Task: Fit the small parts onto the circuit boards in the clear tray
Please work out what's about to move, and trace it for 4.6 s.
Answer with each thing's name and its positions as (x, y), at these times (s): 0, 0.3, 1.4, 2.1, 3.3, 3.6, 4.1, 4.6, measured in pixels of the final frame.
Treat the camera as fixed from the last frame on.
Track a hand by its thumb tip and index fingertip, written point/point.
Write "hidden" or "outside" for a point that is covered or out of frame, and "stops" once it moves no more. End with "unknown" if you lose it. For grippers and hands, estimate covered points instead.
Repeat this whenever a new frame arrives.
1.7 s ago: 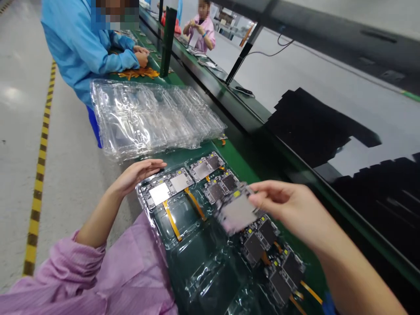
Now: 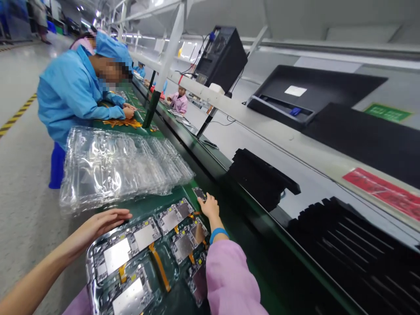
circuit board with silver shield and orange ribbon: (199, 194) (204, 198) (191, 222) (151, 260) (159, 265) stops
circuit board with silver shield and orange ribbon: hidden hidden (175, 184) (175, 184) (203, 195) (201, 197) (203, 192) (193, 279)
left hand: (120, 214)/(128, 213) (122, 214)/(128, 214) (117, 214)/(122, 212) (117, 213)/(120, 213) (125, 214)/(126, 216) (123, 212)/(125, 216) (122, 212)/(123, 215) (116, 214)/(118, 213)
right hand: (200, 199)/(207, 194) (210, 201)/(207, 195) (200, 216)/(204, 212) (168, 248)/(168, 245) (211, 200)/(209, 191) (202, 194)/(212, 203) (204, 195)/(209, 189) (206, 268)/(210, 268)

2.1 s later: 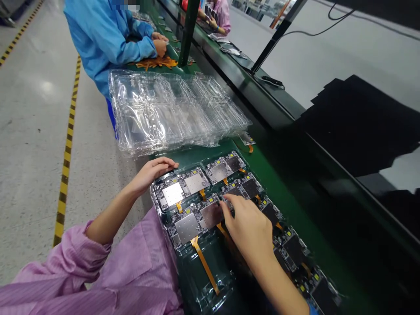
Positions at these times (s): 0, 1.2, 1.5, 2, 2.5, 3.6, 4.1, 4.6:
circuit board with silver shield and orange ribbon: (246, 139) (265, 153) (262, 154) (268, 148) (270, 250) (202, 278) stops
circuit board with silver shield and orange ribbon: hidden hidden hidden hidden (254, 138) (254, 138) (258, 150) (262, 154)
right hand: (225, 203)/(223, 200) (275, 159)/(272, 149) (263, 151)/(274, 163) (267, 152)/(274, 146) (284, 238)/(287, 238) (280, 215)/(277, 221) (261, 160)/(265, 152) (264, 150)/(270, 162)

